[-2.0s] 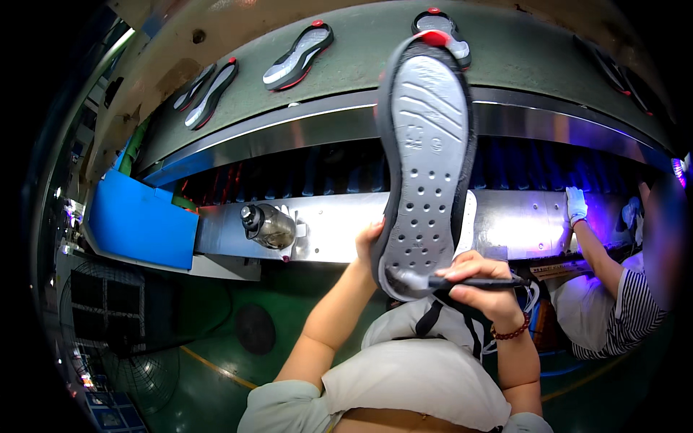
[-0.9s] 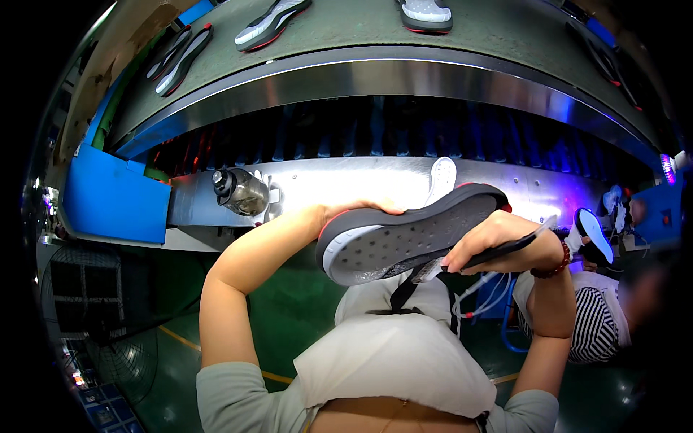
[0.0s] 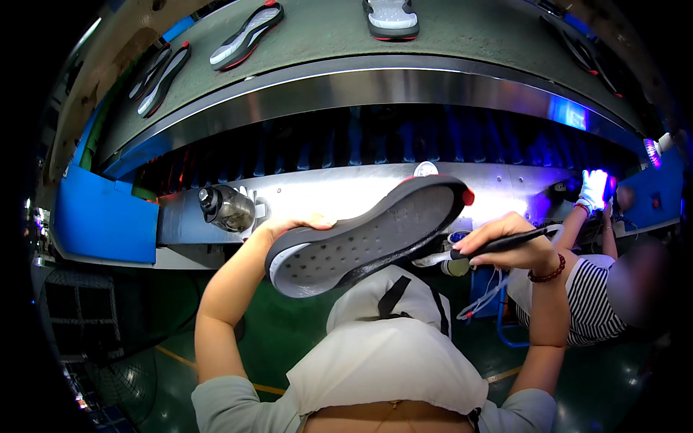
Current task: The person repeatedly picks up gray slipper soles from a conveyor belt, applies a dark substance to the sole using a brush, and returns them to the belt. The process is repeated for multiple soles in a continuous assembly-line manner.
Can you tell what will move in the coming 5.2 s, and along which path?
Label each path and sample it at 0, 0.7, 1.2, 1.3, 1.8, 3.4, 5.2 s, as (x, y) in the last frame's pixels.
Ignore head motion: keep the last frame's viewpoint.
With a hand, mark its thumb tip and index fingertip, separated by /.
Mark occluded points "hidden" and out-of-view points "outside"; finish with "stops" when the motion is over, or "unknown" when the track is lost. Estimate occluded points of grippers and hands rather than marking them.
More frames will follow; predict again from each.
gray sole with black rim and red tip: (368, 240) (364, 212) (349, 222) (347, 226) (422, 143) hidden (491, 10)
gray sole with black rim and red tip: (571, 45) (571, 45) (571, 45) (571, 45) (571, 45) hidden (458, 67)
black-handled glue brush: (482, 249) (417, 234) (471, 228) (468, 227) (490, 252) (497, 266) (462, 251)
left hand: (326, 222)/(345, 226) (341, 201)/(365, 204) (313, 238)/(344, 235) (314, 241)/(343, 239) (342, 147)/(394, 153) (572, 80)/(563, 66) (410, 96)/(391, 88)
right hand: (471, 261)/(460, 249) (404, 236)/(400, 227) (469, 225)/(467, 220) (468, 224)/(466, 218) (489, 246)/(488, 241) (496, 263)/(493, 259) (460, 245)/(459, 240)

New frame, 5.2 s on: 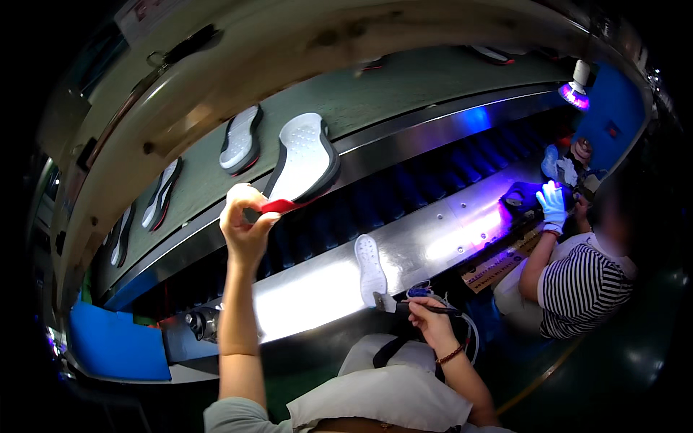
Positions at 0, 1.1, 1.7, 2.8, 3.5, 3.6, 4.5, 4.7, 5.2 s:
gray sole with black rim and red tip: (300, 162) (303, 307) (306, 310) (259, 309) (248, 297) (247, 294) (281, 245) (283, 241) (284, 248)
black-handled glue brush: (417, 309) (324, 284) (303, 309) (328, 317) (356, 330) (355, 342) (329, 345) (332, 335) (330, 338)
left hand: (275, 208)/(266, 204) (256, 295)/(298, 274) (258, 298)/(293, 272) (212, 308)/(254, 262) (192, 295)/(219, 255) (189, 294)/(216, 252) (247, 300)/(284, 264) (246, 294)/(286, 261) (244, 284)/(277, 262)
right hand: (412, 305)/(410, 300) (318, 289)/(313, 281) (296, 312)/(292, 304) (318, 334)/(309, 323) (348, 343)/(339, 334) (357, 349)/(347, 341) (332, 348)/(325, 339) stops

